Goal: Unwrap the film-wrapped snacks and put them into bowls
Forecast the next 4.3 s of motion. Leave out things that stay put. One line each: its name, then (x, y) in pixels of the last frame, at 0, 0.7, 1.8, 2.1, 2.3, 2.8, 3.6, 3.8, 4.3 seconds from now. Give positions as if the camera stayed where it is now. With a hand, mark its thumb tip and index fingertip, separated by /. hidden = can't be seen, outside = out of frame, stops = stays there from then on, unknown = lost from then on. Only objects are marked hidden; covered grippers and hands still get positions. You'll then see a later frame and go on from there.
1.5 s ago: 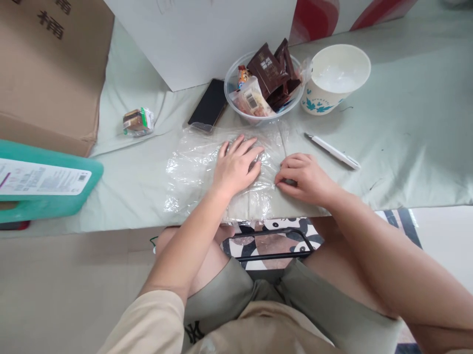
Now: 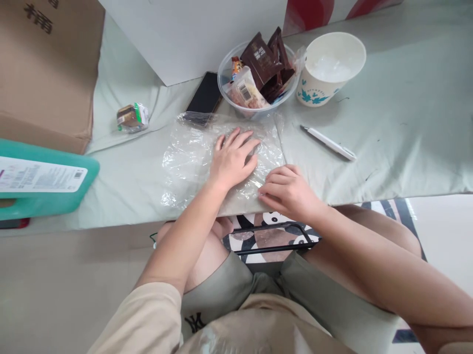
clear plastic film: (222, 165) (224, 162) (253, 153) (260, 152) (258, 148) (258, 151) (252, 149) (251, 151) (248, 150)
right hand: (260, 196)/(259, 194) (266, 208)/(261, 213) (315, 138)/(315, 146) (329, 122)/(330, 133) (322, 126)/(325, 125) (307, 140)/(315, 121) (257, 183)/(255, 158) (266, 171)/(265, 150) (276, 163)/(274, 147)

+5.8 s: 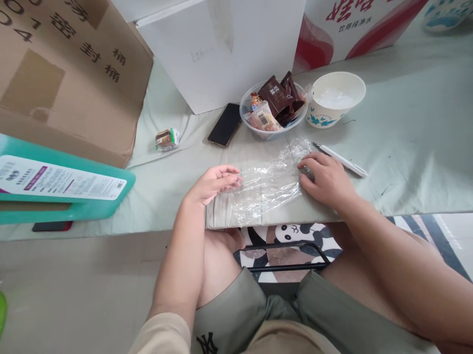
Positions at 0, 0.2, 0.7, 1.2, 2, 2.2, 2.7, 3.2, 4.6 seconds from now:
left hand: (240, 179)/(238, 174) (239, 183)/(234, 179) (234, 188)/(229, 180) (234, 186)/(224, 174) (228, 179)/(220, 170) (228, 181)/(220, 171) (228, 181)/(219, 171) (222, 177)/(213, 168) (232, 190)/(230, 164)
right hand: (303, 174)/(296, 169) (302, 174)/(297, 169) (301, 174)/(297, 169) (300, 174)/(296, 169) (300, 174)/(296, 169) (299, 174)/(297, 169) (300, 175)/(296, 170) (299, 175)/(297, 170) (301, 168)/(297, 156)

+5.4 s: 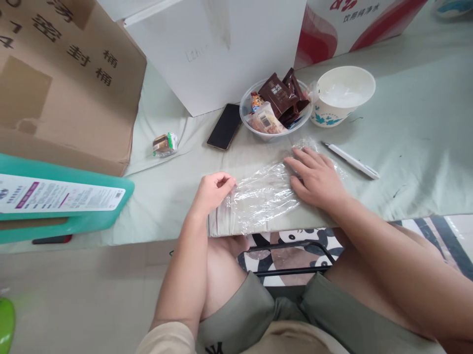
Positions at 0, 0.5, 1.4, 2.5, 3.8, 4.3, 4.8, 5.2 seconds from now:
clear plastic film: (269, 192) (269, 190) (276, 170) (319, 199) (293, 176) stops
left hand: (237, 180)/(235, 186) (238, 184)/(234, 179) (222, 169)/(215, 167) (277, 202)/(276, 170) (272, 189)/(273, 189) (263, 180)/(260, 166) (266, 177)/(264, 166) (264, 175)/(262, 164)
right hand: (293, 175)/(285, 160) (297, 173)/(288, 155) (269, 212)/(261, 190) (354, 191)/(344, 197) (317, 178)/(313, 187) (314, 169)/(316, 156) (324, 164)/(323, 157) (313, 187)/(310, 170)

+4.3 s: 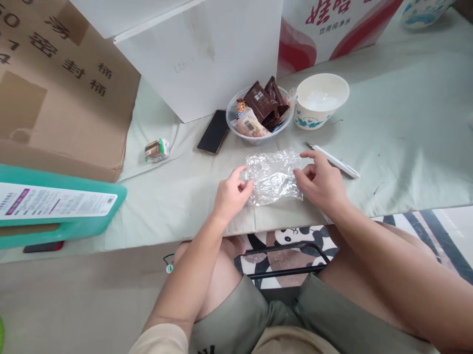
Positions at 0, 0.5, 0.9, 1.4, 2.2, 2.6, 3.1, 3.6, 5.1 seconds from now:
clear plastic film: (274, 177) (277, 176) (275, 177) (279, 183) (274, 173) (279, 171) (278, 169) (283, 171) (275, 172)
left hand: (250, 182)/(248, 169) (253, 180)/(251, 169) (251, 178)/(250, 167) (254, 179)/(252, 169) (259, 184)/(258, 169) (256, 180)/(259, 182) (255, 180)/(259, 176) (256, 180)/(258, 178) (269, 205)/(274, 190)
right hand: (296, 171)/(298, 158) (305, 165)/(305, 159) (295, 187)/(294, 171) (294, 196)/(288, 183) (289, 178)/(283, 175) (296, 172)/(290, 167) (271, 206)/(267, 181) (298, 182)/(296, 157) (287, 195)/(278, 193)

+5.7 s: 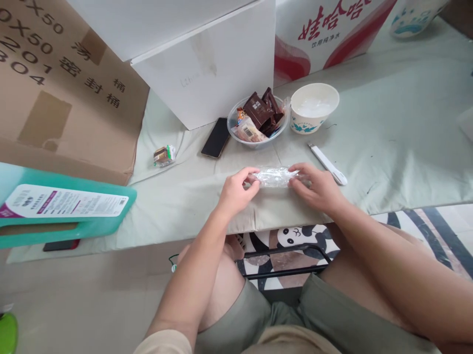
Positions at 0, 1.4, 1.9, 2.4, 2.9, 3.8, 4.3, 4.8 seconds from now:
clear plastic film: (273, 178) (276, 169) (276, 179) (286, 181) (267, 167) hidden hidden hidden
left hand: (256, 183)/(259, 174) (288, 174)/(281, 176) (283, 175)/(277, 167) (274, 170)/(281, 177) (277, 167)/(264, 154) (314, 108)/(319, 111) (323, 102)/(325, 100) (316, 100)/(322, 99)
right hand: (292, 180)/(288, 173) (285, 178)/(285, 177) (285, 179)/(278, 172) (294, 166)/(292, 169) (292, 158)/(289, 155) (291, 160)/(285, 161) (285, 165)/(281, 168) (286, 159)/(280, 164)

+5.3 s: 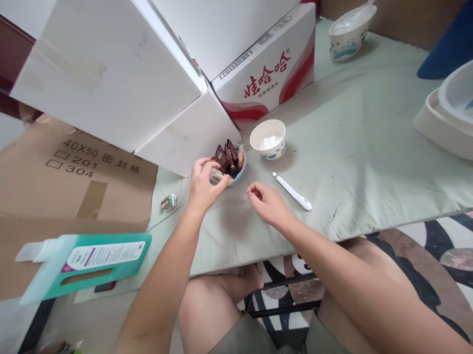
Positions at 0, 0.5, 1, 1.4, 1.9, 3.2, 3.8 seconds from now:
clear plastic bowl of snacks: (228, 164) (226, 164) (217, 151) (329, 102) (362, 80) (364, 21) (350, 15)
left hand: (224, 177)/(220, 170) (233, 183)/(228, 186) (224, 178)/(217, 185) (313, 137)/(310, 139) (352, 113)/(353, 108) (364, 77)/(381, 53) (365, 73)/(357, 71)
right hand: (250, 196)/(248, 197) (247, 195)/(246, 196) (250, 189)/(251, 175) (321, 160)/(344, 131) (338, 137)/(353, 121) (309, 149)/(317, 141) (315, 149)/(323, 141)

